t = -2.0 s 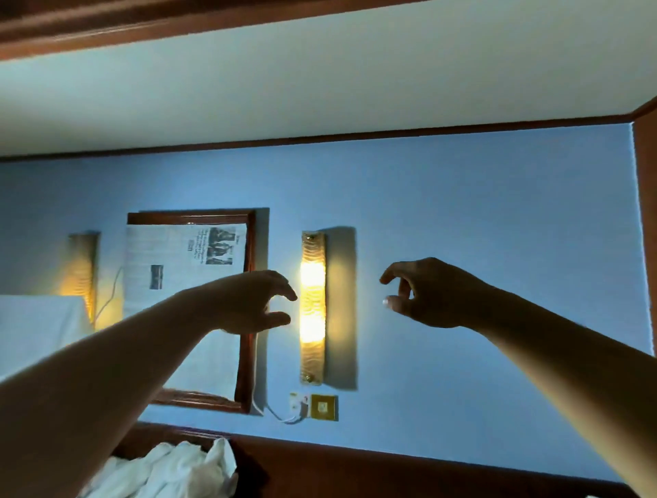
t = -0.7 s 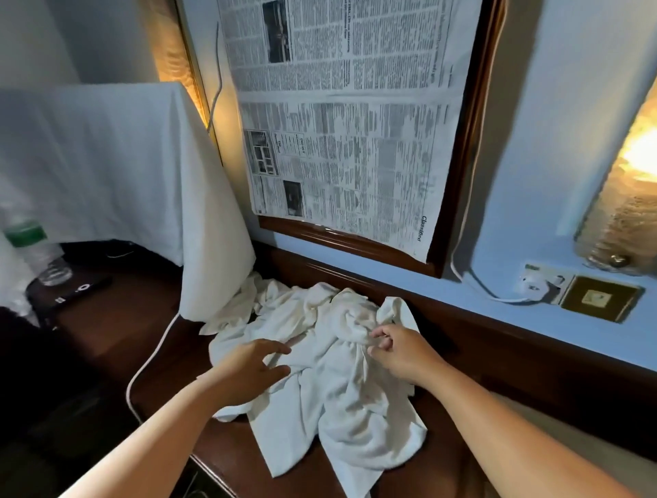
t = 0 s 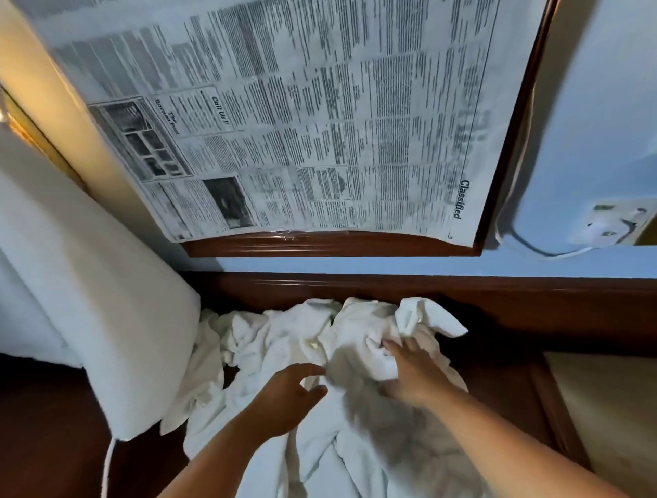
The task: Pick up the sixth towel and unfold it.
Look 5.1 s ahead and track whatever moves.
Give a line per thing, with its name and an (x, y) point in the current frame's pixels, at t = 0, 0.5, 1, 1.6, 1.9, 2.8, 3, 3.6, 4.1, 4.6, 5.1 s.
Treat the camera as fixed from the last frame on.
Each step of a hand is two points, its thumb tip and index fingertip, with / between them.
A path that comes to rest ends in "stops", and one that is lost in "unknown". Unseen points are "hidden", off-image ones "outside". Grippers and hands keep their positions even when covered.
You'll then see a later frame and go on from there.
white towel: (395, 416) (401, 420) (474, 461) outside outside outside hidden hidden hidden hidden hidden
left hand: (325, 386)/(326, 371) (373, 385)/(377, 327) (378, 342)/(387, 334) (591, 495)/outside outside outside unknown
right hand: (379, 387)/(383, 342) (399, 386)/(388, 362) (553, 408)/(557, 401) outside outside unknown

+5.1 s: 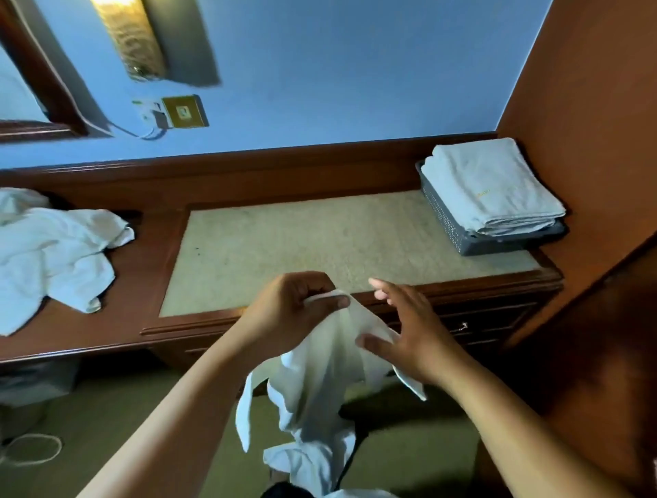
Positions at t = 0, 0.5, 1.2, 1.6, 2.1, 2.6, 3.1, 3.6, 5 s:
white towel: (318, 380) (342, 379) (270, 432) (252, 407) (268, 384) (276, 418) (241, 392) (225, 428) (227, 369)
left hand: (348, 295)/(329, 312) (308, 281)/(295, 300) (313, 390)/(307, 350) (229, 306)/(239, 313) (250, 338)/(259, 333) (212, 327)/(211, 343) (218, 353)/(226, 353) (241, 344)/(228, 332) (137, 282)/(150, 303)
right hand: (359, 335)/(369, 285) (448, 344)/(442, 343) (319, 302)/(291, 295) (286, 342)/(298, 323) (316, 279)/(299, 287) (357, 317)/(375, 302) (267, 312)/(280, 325) (251, 337)/(272, 357) (336, 306)/(339, 300)

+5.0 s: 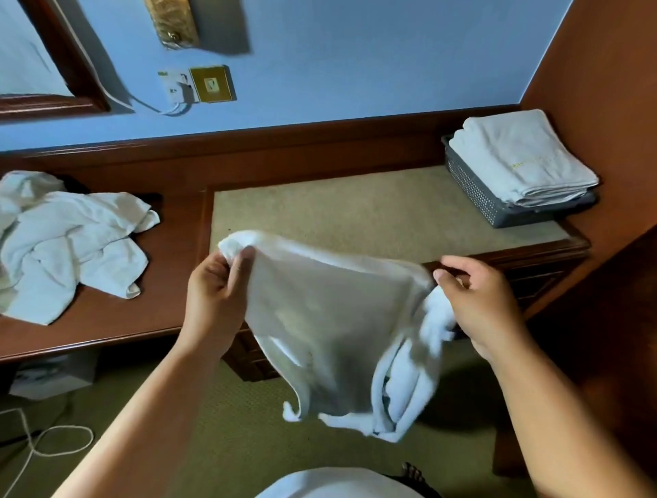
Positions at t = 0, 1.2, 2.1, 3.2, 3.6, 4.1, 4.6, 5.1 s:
white towel: (339, 334) (332, 389) (456, 367) (469, 345) (455, 332) (436, 342) (389, 282) (337, 192)
left hand: (247, 250)/(255, 272) (343, 298)/(335, 314) (439, 285)/(446, 284) (292, 370)/(288, 372) (258, 305)/(257, 322) (215, 331)/(217, 330) (194, 243)/(177, 234) (198, 145)/(200, 142)
right hand: (433, 270)/(433, 264) (358, 295)/(364, 290) (481, 262)/(480, 257) (632, 221)/(629, 218) (585, 251)/(582, 250) (568, 251)/(566, 251) (514, 195)/(512, 192) (432, 120)/(436, 119)

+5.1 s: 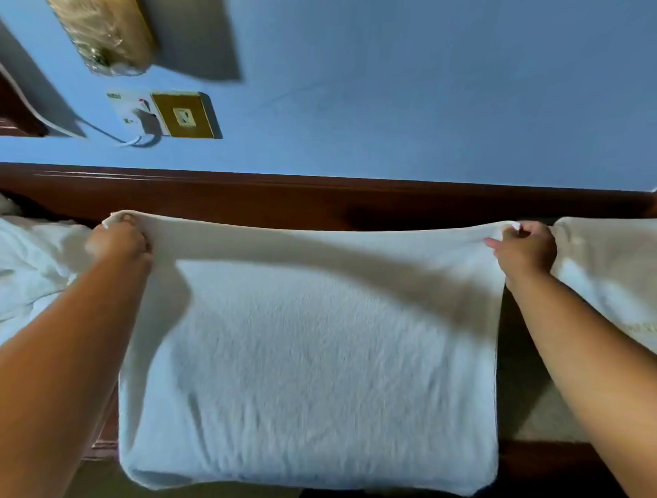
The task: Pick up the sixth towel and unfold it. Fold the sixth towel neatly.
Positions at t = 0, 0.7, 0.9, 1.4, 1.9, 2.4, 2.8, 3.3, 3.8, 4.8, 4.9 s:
white towel: (313, 354) (321, 304) (308, 327) (308, 327) (314, 346) (317, 357) (317, 357) (291, 362) (278, 345) (352, 368) (355, 366)
left hand: (134, 218)/(134, 217) (207, 214)/(190, 219) (276, 249)/(259, 236) (341, 387)/(345, 371) (389, 435)/(388, 411) (296, 442)/(288, 410) (145, 475)/(139, 443) (142, 436)/(111, 447) (119, 452)/(105, 460) outside outside
right hand: (506, 229)/(513, 223) (421, 232)/(429, 231) (388, 255)/(403, 240) (447, 418)/(462, 391) (474, 426)/(482, 427) (461, 460)/(452, 428) (311, 445)/(300, 417) (190, 431)/(189, 404) (157, 404)/(124, 390) (395, 427)/(386, 403) (423, 460)/(415, 428)

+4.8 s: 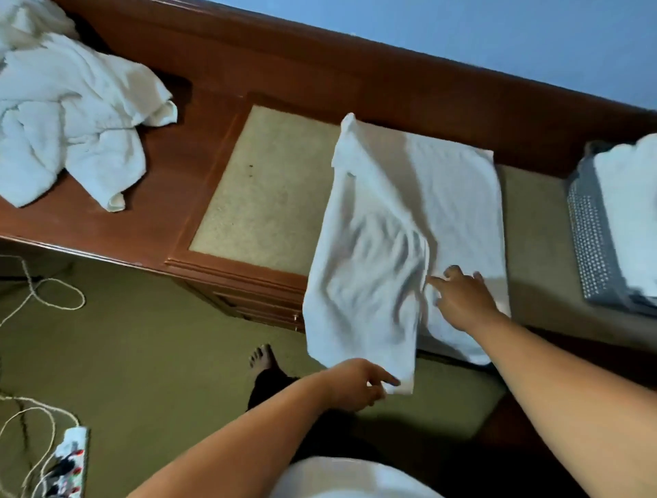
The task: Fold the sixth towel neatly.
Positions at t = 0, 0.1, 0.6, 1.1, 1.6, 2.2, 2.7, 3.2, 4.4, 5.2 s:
white towel: (406, 246) (409, 245) (420, 239) (414, 246) (408, 262) (413, 242) (413, 242) (412, 239) (397, 248) (404, 257)
left hand: (378, 389)/(397, 379) (363, 391)/(376, 386) (329, 309)/(311, 316) (314, 322)/(314, 328) (309, 363)/(312, 364) (299, 371)/(279, 347) (352, 296)/(345, 268) (374, 176)/(355, 150) (388, 298)/(379, 264) (355, 319)/(356, 292)
right hand: (439, 296)/(431, 280) (458, 325)/(453, 304) (406, 340)/(410, 341) (408, 348)/(405, 357) (410, 363)/(411, 367) (406, 393)/(420, 372) (382, 296)/(388, 270) (399, 185)/(415, 183) (479, 304)/(501, 301) (500, 348)/(505, 342)

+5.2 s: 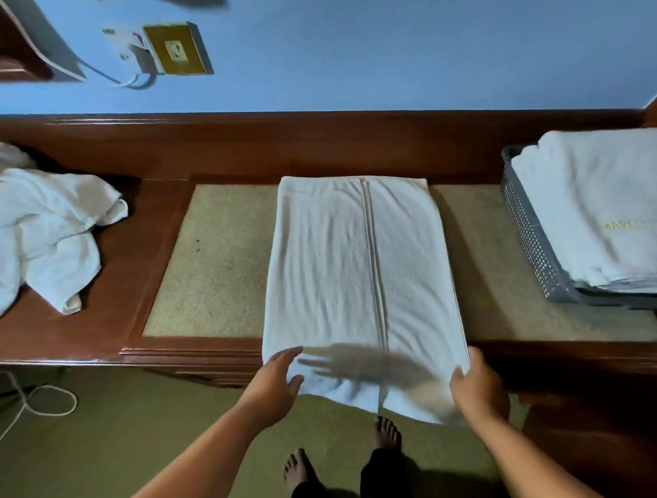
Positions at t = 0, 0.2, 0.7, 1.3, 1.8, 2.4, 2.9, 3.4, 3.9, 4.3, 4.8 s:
white towel: (361, 293) (347, 288) (330, 286) (323, 285) (323, 285) (323, 285) (323, 285) (323, 285) (328, 306) (328, 325) (324, 310)
left hand: (299, 373)/(299, 344) (267, 373)/(271, 346) (244, 379)/(248, 355) (314, 347)/(316, 318) (314, 297)/(313, 282) (314, 193)/(304, 174) (306, 238)/(287, 226) (292, 373)/(253, 380) (309, 433)/(294, 428) outside/(273, 487) (312, 496)/(268, 431)
right hand: (458, 371)/(464, 362) (406, 364)/(409, 341) (312, 392)/(304, 366) (378, 371)/(366, 343) (361, 312)/(357, 294) (334, 196)/(348, 176) (356, 246)/(369, 223) (362, 384)/(379, 382) (373, 408)/(382, 403) (396, 494)/(409, 479) (361, 447)/(358, 437)

